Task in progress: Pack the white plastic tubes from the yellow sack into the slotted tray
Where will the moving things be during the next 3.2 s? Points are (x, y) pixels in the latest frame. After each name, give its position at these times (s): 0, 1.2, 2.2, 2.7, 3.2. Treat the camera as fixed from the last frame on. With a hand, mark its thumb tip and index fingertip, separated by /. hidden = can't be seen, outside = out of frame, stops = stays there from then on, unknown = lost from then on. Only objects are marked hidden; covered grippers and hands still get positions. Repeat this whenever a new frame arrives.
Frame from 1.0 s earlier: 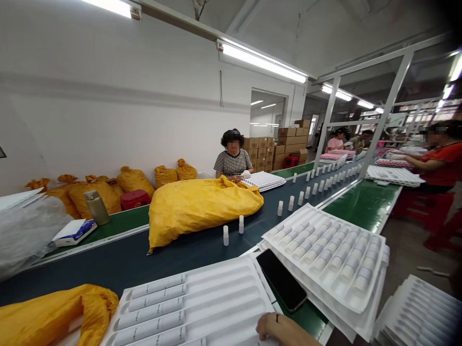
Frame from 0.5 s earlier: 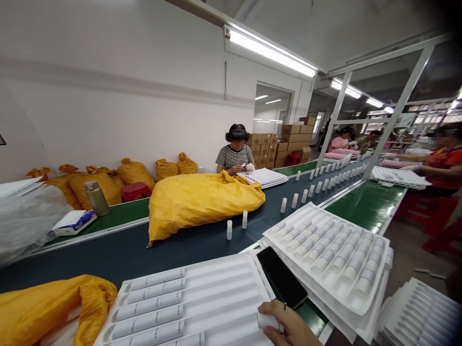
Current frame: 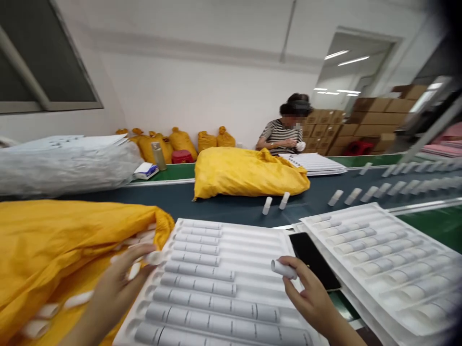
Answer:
short white printed tube base: (284, 269) (227, 274) (247, 223) (251, 212) (251, 212)
plain white plastic tube: (148, 260) (200, 284) (245, 217) (254, 204) (254, 204)
left hand: (156, 260)/(158, 247) (203, 290)/(210, 268) unknown
right hand: (287, 278)/(280, 262) (234, 272)/(226, 259) unknown

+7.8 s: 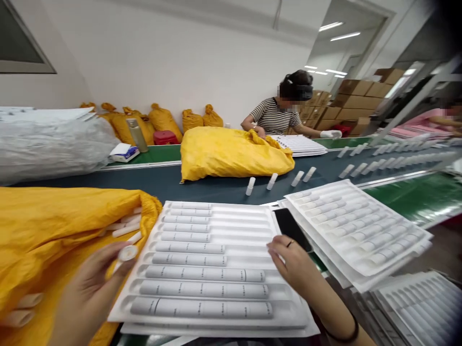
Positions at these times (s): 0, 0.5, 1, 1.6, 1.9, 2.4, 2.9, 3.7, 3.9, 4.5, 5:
short white printed tube base: (273, 247) (243, 264) (231, 269) (225, 257) (227, 258) (212, 267) (222, 238) (236, 199) stops
plain white plastic tube: hidden (201, 273) (208, 275) (207, 260) (211, 259) (198, 269) (216, 235) (240, 189) stops
short white printed tube base: hidden hidden hidden hidden hidden hidden hidden (193, 254) (189, 253) (178, 269) (203, 238)
plain white plastic tube: hidden hidden hidden hidden hidden hidden (123, 238) (154, 253) (159, 259) (170, 273) (192, 242)
right hand: (272, 250)/(266, 246) (255, 268)/(246, 253) (243, 270)/(232, 255) (236, 245)/(233, 259) (234, 247)/(233, 264) (230, 268)/(218, 259) unknown

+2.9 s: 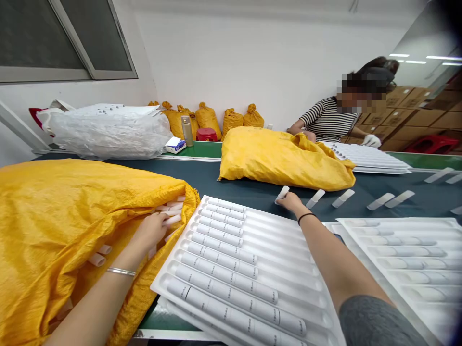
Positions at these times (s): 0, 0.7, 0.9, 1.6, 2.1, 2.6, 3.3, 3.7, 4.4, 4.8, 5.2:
short white printed tube base: (279, 258) (304, 217) stops
plain white plastic tube: (274, 253) (312, 208) stops
short white printed tube base: hidden (243, 263) (247, 264) (239, 280) (243, 243) (252, 236) (274, 216) stops
plain white plastic tube: (171, 220) (204, 248) (208, 255) (219, 274) (229, 243) (245, 230) (282, 200) stops
short white printed tube base: hidden hidden hidden hidden hidden hidden (237, 280) (222, 305) (264, 215) (270, 202) (270, 202)
plain white plastic tube: hidden hidden hidden hidden hidden (156, 232) (197, 291) (183, 326) (264, 208) (274, 193) (274, 193)
plain white plastic tube: hidden hidden hidden hidden hidden hidden hidden hidden (169, 213) (174, 208) (179, 223)
left hand: (171, 223)/(173, 220) (207, 240)/(199, 224) (218, 251)/(213, 241) (225, 274)/(232, 254) (210, 256)/(205, 223) (161, 239)/(161, 229) (214, 264)/(221, 244) (226, 278)/(232, 260) (170, 219)/(177, 218) (179, 212)/(180, 208) (189, 229)/(190, 217)

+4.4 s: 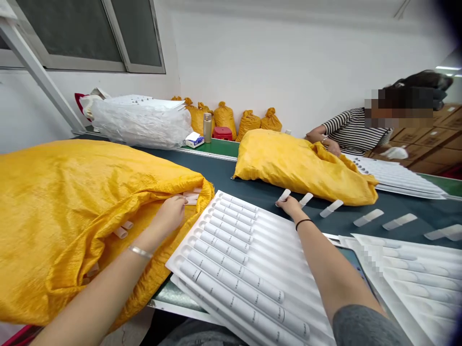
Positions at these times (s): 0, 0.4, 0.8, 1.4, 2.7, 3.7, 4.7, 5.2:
short white printed tube base: (299, 227) (314, 211) stops
plain white plastic tube: (309, 217) (343, 203) stops
short white printed tube base: hidden hidden (254, 202) (252, 234) (278, 203) (292, 213) stops
plain white plastic tube: (189, 200) (194, 196) (204, 208) (226, 235) (283, 195) (299, 204) stops
short white printed tube base: hidden hidden hidden hidden hidden (252, 222) (252, 231) (248, 233)
plain white plastic tube: hidden hidden hidden hidden (195, 195) (226, 225) (228, 234) (232, 233)
left hand: (188, 206)/(193, 207) (196, 201)/(196, 197) (209, 216)/(210, 206) (229, 240)/(233, 226) (203, 195)/(200, 196) (229, 237)/(233, 219) (234, 244)/(237, 234) (231, 242)/(236, 230)

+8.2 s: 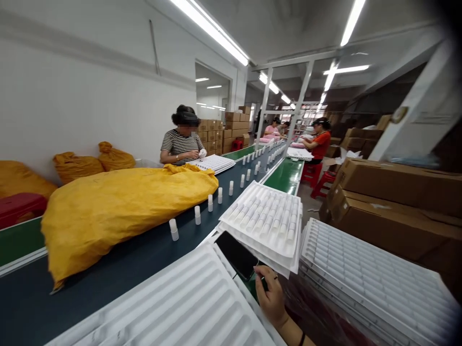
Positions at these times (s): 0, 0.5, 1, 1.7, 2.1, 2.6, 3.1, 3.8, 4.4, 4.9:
short white printed tube base: hidden hidden hidden hidden hidden hidden hidden (156, 262) outside outside
plain white plastic tube: hidden hidden hidden hidden hidden hidden hidden (157, 248) outside outside
right hand: (260, 278)/(254, 270) (259, 278)/(258, 266) outside outside outside outside outside (165, 265)/(175, 267) outside outside

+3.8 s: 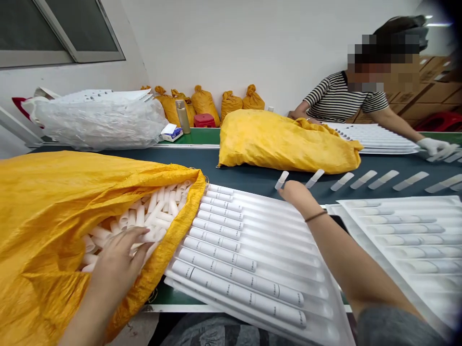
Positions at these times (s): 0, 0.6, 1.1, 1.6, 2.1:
short white printed tube base: (279, 185) (285, 202) stops
plain white plastic tube: (284, 176) (292, 193) stops
short white printed tube base: hidden (251, 244) (242, 249) (243, 249) (243, 263)
plain white plastic tube: (147, 236) (222, 245) (215, 255) (219, 254) (221, 265)
left hand: (149, 241)/(149, 231) (216, 255)/(222, 236) (214, 264)/(220, 246) (215, 264)/(222, 247) (222, 274)/(233, 248)
right hand: (275, 192)/(280, 199) (256, 250)/(251, 238) (254, 256)/(243, 242) (248, 246)/(242, 243) (244, 275)/(235, 259)

